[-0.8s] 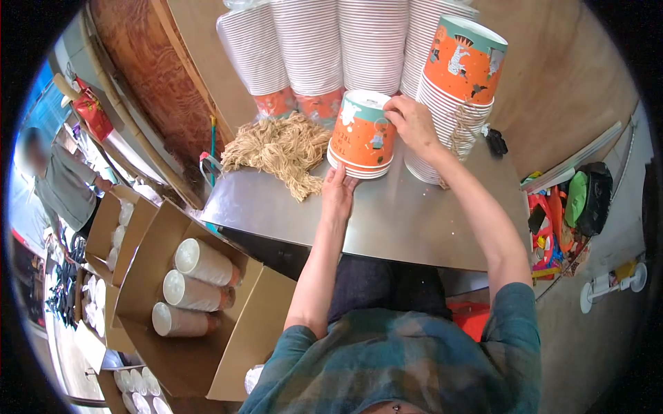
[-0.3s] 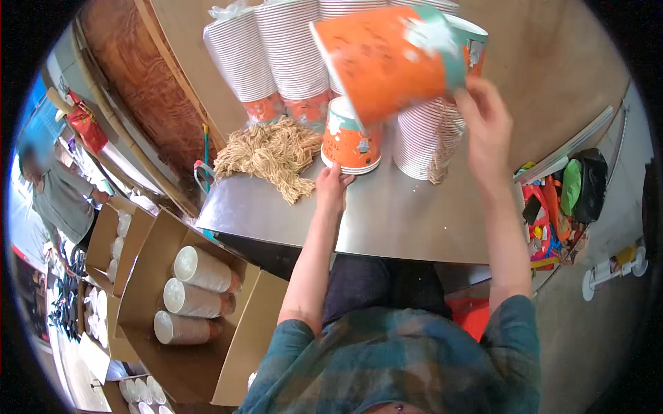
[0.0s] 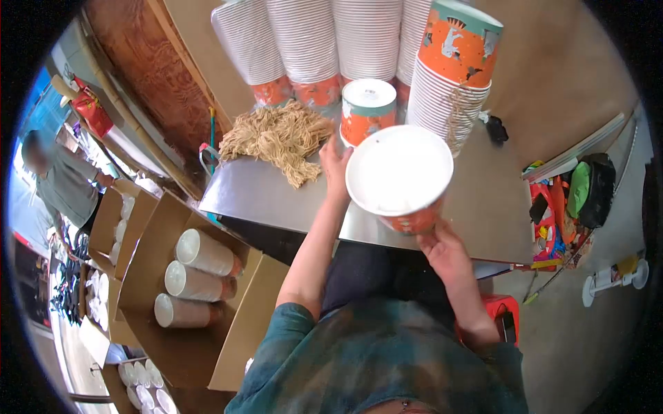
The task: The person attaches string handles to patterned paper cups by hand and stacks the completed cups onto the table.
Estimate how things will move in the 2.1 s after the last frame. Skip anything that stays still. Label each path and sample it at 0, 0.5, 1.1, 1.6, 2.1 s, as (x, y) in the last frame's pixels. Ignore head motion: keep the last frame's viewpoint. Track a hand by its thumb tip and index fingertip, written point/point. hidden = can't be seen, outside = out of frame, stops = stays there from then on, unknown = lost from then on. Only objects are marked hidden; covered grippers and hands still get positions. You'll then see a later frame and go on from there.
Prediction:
orange and teal patterned paper cup: (402, 180) (400, 203) stops
left hand: (349, 148)/(338, 139) (353, 201)/(359, 186) (302, 151)/(298, 145) (298, 172)/(297, 172) (297, 175)/(296, 171)
right hand: (441, 223)/(434, 213) (405, 250)/(399, 263) (401, 257)/(395, 261) (399, 261)/(395, 265) (397, 250)/(393, 253)

